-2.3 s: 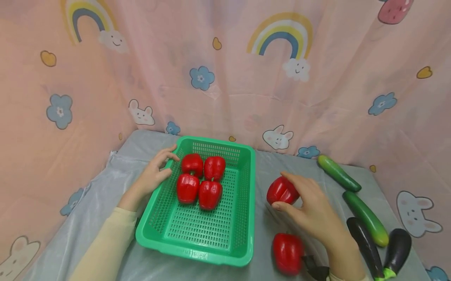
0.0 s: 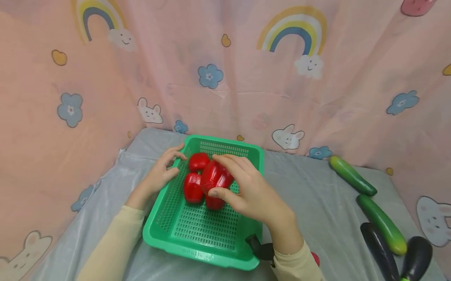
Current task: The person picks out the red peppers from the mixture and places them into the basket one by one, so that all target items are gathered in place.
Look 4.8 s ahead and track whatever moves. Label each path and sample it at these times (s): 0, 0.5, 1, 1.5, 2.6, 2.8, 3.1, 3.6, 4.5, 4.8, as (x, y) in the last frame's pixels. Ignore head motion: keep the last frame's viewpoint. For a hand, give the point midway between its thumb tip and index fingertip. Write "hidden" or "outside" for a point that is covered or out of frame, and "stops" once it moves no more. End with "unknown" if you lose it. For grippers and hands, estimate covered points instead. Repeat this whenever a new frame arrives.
red bell pepper: (216, 177) (213, 180) (202, 188) (200, 195) (198, 225) (196, 228) (196, 230) (193, 229) (187, 227) (184, 225)
right hand: (221, 175) (218, 178) (208, 184) (202, 194) (200, 230) (199, 231) (201, 229) (203, 224) stops

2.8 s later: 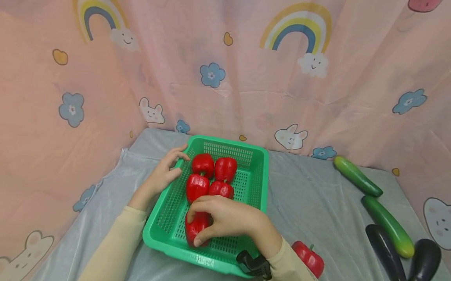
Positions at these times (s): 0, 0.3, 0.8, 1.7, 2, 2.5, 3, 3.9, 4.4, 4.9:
red bell pepper: (198, 229) (197, 231) (194, 230) (189, 227) (186, 226) stops
right hand: (201, 232) (203, 230) (205, 225) (206, 224) (205, 223) (202, 220) (204, 217) (251, 202) (276, 220) (291, 253)

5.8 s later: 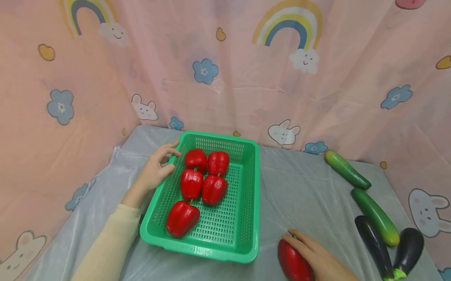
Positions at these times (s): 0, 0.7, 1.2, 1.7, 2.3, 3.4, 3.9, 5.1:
red bell pepper: (296, 260) (290, 260) (284, 251) (282, 239) (273, 225) (235, 191) (220, 183) (213, 198)
right hand: (292, 260) (292, 255) (285, 246) (284, 237) (277, 223) (236, 194) (220, 185) (213, 200)

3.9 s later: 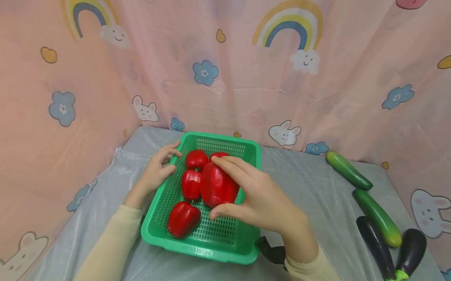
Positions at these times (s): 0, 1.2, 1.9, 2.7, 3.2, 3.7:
red bell pepper: (219, 185) (213, 200) (211, 216) (210, 226) stops
right hand: (220, 186) (213, 201) (210, 219) (210, 225) (210, 222) (211, 210)

